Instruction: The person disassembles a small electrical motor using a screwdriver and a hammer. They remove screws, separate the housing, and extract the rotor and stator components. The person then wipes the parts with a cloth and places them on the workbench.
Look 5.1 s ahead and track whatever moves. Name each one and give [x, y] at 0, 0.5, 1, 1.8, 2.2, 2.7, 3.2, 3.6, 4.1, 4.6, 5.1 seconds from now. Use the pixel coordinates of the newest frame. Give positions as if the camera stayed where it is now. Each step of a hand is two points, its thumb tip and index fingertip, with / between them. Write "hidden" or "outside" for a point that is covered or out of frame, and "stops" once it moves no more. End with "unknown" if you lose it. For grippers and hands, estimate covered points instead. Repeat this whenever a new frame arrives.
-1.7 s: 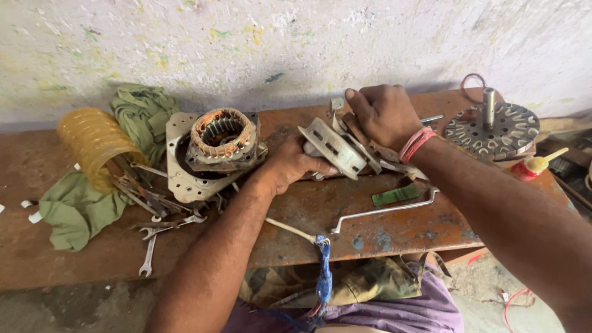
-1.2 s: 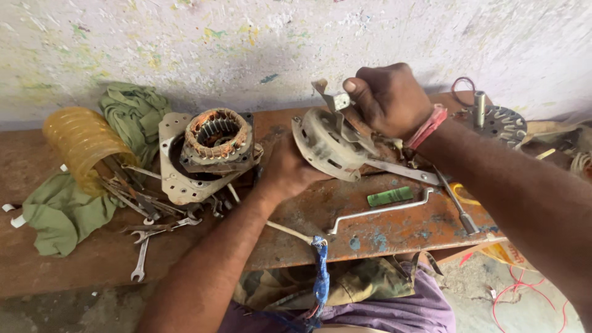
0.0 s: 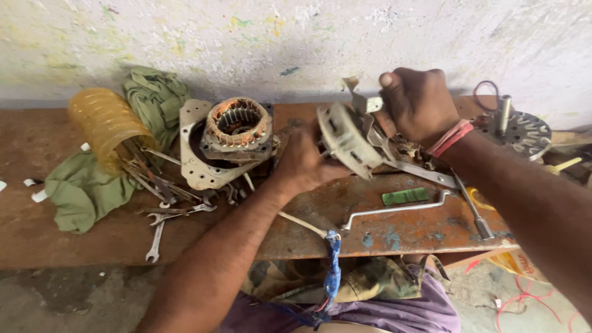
round grey metal motor end cover: [345, 141] [342, 144] [343, 138] [342, 151] [346, 138] [343, 145] [344, 143] [339, 152] [345, 126] [343, 133] [331, 146]
rusty round pulley hub: [385, 122] [376, 120] [373, 119] [369, 129] [374, 119] [371, 124] [372, 124] [372, 132] [386, 123] [386, 143] [375, 142]
grey metal bracket plate with curved arm: [368, 125] [363, 127] [359, 124] [359, 137] [363, 124] [359, 129] [361, 129] [358, 136] [370, 121] [371, 128] [356, 138]
left hand: [353, 174]/[342, 129] [351, 174]/[342, 127] [352, 171]/[331, 116] [347, 181]/[346, 141] [351, 168]/[327, 123] [343, 164]/[340, 136] [357, 171]/[330, 122] [347, 172]/[342, 131] [354, 150]/[326, 106] [339, 138]/[327, 107] [346, 176]/[333, 124]
right hand: [380, 71]/[387, 105] [376, 77]/[384, 101] [375, 77]/[383, 107] [368, 96]/[383, 111] [372, 81]/[381, 103] [370, 86]/[382, 106] [368, 86]/[382, 111] [368, 114]/[382, 118] [381, 87]/[388, 127] [394, 160]/[389, 165] [395, 147]/[397, 135]

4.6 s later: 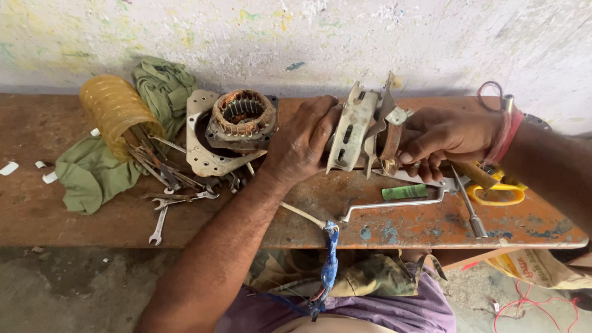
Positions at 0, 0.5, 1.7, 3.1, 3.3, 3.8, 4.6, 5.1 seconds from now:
round grey metal motor end cover: [352, 130] [340, 142] [345, 145] [340, 144] [341, 144] [339, 143] [325, 127] [324, 126]
silver rotor with shaft: hidden hidden hidden [377, 140] [378, 138] [376, 138] [345, 97] [342, 95]
rusty round pulley hub: [394, 141] [384, 140] [385, 143] [444, 165] [442, 169] [442, 147] [430, 140] [420, 139]
grey metal bracket plate with curved arm: [380, 125] [365, 135] [372, 147] [374, 145] [375, 143] [372, 144] [360, 105] [359, 105]
left hand: [348, 135]/[338, 103] [353, 172]/[342, 121] [351, 171]/[339, 118] [354, 169]/[342, 120] [354, 173]/[344, 122] [354, 170]/[348, 127] [335, 148]/[322, 107] [335, 144]/[316, 105]
right hand: [402, 158]/[397, 162] [404, 146]/[406, 134] [399, 156]/[404, 153] [439, 185]/[426, 159] [435, 186]/[425, 162] [447, 161]/[446, 152] [420, 144]/[424, 130] [386, 149]/[389, 139]

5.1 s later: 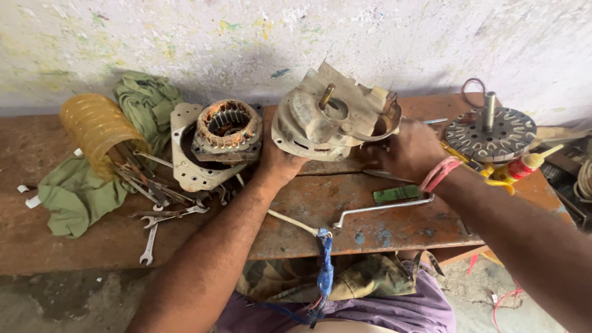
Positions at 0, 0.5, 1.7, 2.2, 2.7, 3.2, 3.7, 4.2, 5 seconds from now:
round grey metal motor end cover: [310, 130] [311, 130] [327, 128] [324, 127] [329, 131] [330, 132] [336, 130] [340, 129] [356, 123]
silver rotor with shaft: [326, 97] [335, 99] [348, 113] [345, 112] [355, 115] [359, 120] [317, 139] [319, 138] [326, 138]
grey metal bracket plate with curved arm: [342, 107] [341, 109] hidden [433, 112] stops
left hand: [321, 147]/[300, 109] [329, 146]/[311, 117] [338, 155]/[319, 121] [336, 152]/[317, 121] [343, 156]/[325, 117] [343, 155]/[319, 121] [343, 148]/[330, 131] [345, 154]/[333, 129] [345, 159]/[331, 120]
right hand: [373, 148]/[376, 138] [381, 151]/[389, 122] [384, 151]/[400, 107] [319, 159]/[346, 91] [331, 153]/[342, 105] [335, 157]/[341, 104] [345, 150]/[340, 108] [353, 147]/[337, 110] [372, 141]/[362, 96]

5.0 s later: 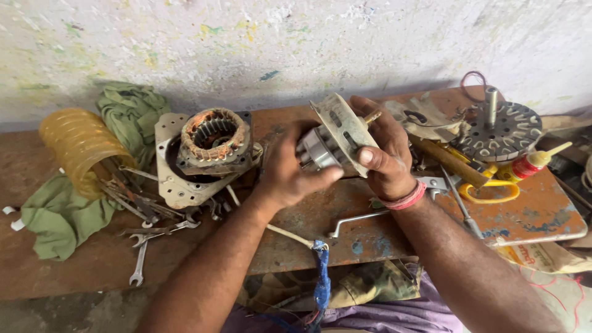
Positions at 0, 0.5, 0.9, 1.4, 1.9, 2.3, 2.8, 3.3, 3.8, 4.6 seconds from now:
round grey metal motor end cover: [348, 132] [363, 126] [379, 118] [410, 101] [415, 91] [404, 94] [362, 120] [333, 151] [329, 166] [329, 166]
silver rotor with shaft: [318, 149] [325, 153] [327, 150] [312, 143] [306, 140] [300, 125] [292, 119] [292, 112] [287, 114] [273, 135]
left hand: [338, 171]/[322, 129] [318, 155]/[333, 150] [338, 168]/[320, 126] [325, 165]/[312, 128] [316, 159]/[290, 120] [301, 145]/[279, 115] [295, 144]/[294, 114] [294, 149]/[284, 106] [291, 149]/[287, 121] [266, 187]/[289, 182]
right hand: [365, 154]/[355, 102] [385, 153]/[362, 99] [403, 146]/[380, 88] [440, 118]/[414, 68] [495, 90]/[420, 57] [481, 93]/[405, 68] [387, 135]/[365, 91] [337, 186]/[333, 120] [332, 183]/[330, 143] [394, 205]/[384, 196]

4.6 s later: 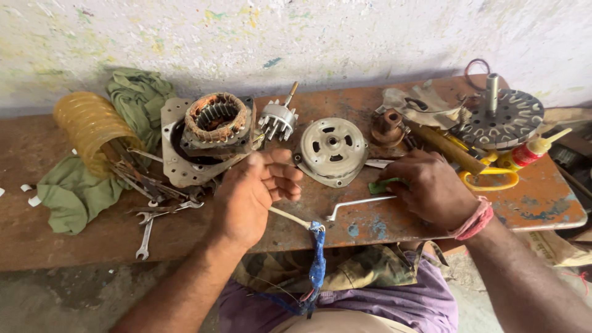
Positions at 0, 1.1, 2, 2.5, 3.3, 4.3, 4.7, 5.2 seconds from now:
small green sandpaper strip: [382, 186] [389, 126] [358, 164] [356, 164] [355, 163] [359, 163] [358, 164] [366, 187]
ribbed yellow plastic jar: [95, 132] [95, 132] [88, 128] [60, 131] outside outside stops
olive green cloth: [89, 183] [89, 183] [89, 183] [89, 183] [89, 183] [65, 121] outside [211, 85]
left hand: [265, 165]/[288, 162] [307, 156]/[311, 143] [109, 158]/[81, 113] [43, 130]/[41, 112] outside [77, 118]/[63, 97] outside [198, 74]/[163, 16]
right hand: [392, 189]/[382, 180] [399, 137]/[400, 135] [372, 168]/[374, 157] [369, 170]/[371, 159] [368, 169]/[370, 159] [372, 168]/[374, 156] [372, 169]/[372, 158] [391, 158]/[384, 138]

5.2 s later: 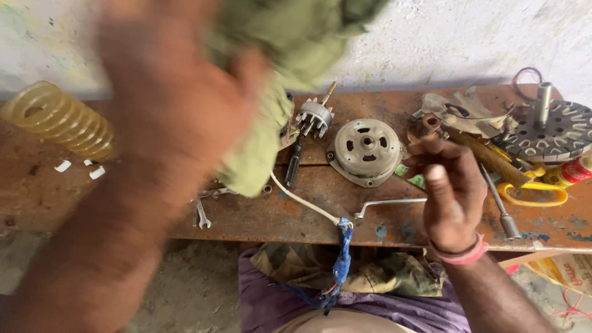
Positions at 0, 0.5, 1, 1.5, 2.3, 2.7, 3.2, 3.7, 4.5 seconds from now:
round grey metal motor end cover: [366, 151] [366, 151] [369, 149] [371, 147] [380, 143] [382, 143] [386, 144] stops
olive green cloth: [273, 74] [420, 201] [384, 224] [407, 200] [385, 245] [382, 219] [382, 215] [351, 181] [280, 213]
left hand: [251, 67]/[228, 12] [378, 181]/[366, 122] [356, 180]/[357, 100] [372, 187]/[353, 104] [353, 172]/[351, 108] [363, 176]/[351, 102] [371, 182]/[358, 101] [348, 132]/[334, 115] [316, 230]/[324, 182]
right hand: [434, 159]/[427, 138] [473, 141]/[464, 112] [363, 166]/[368, 155] [442, 122]/[457, 100] [373, 178]/[372, 172] [364, 139]/[368, 121] [400, 145]/[397, 147] [408, 129]/[406, 127] [424, 190]/[414, 182]

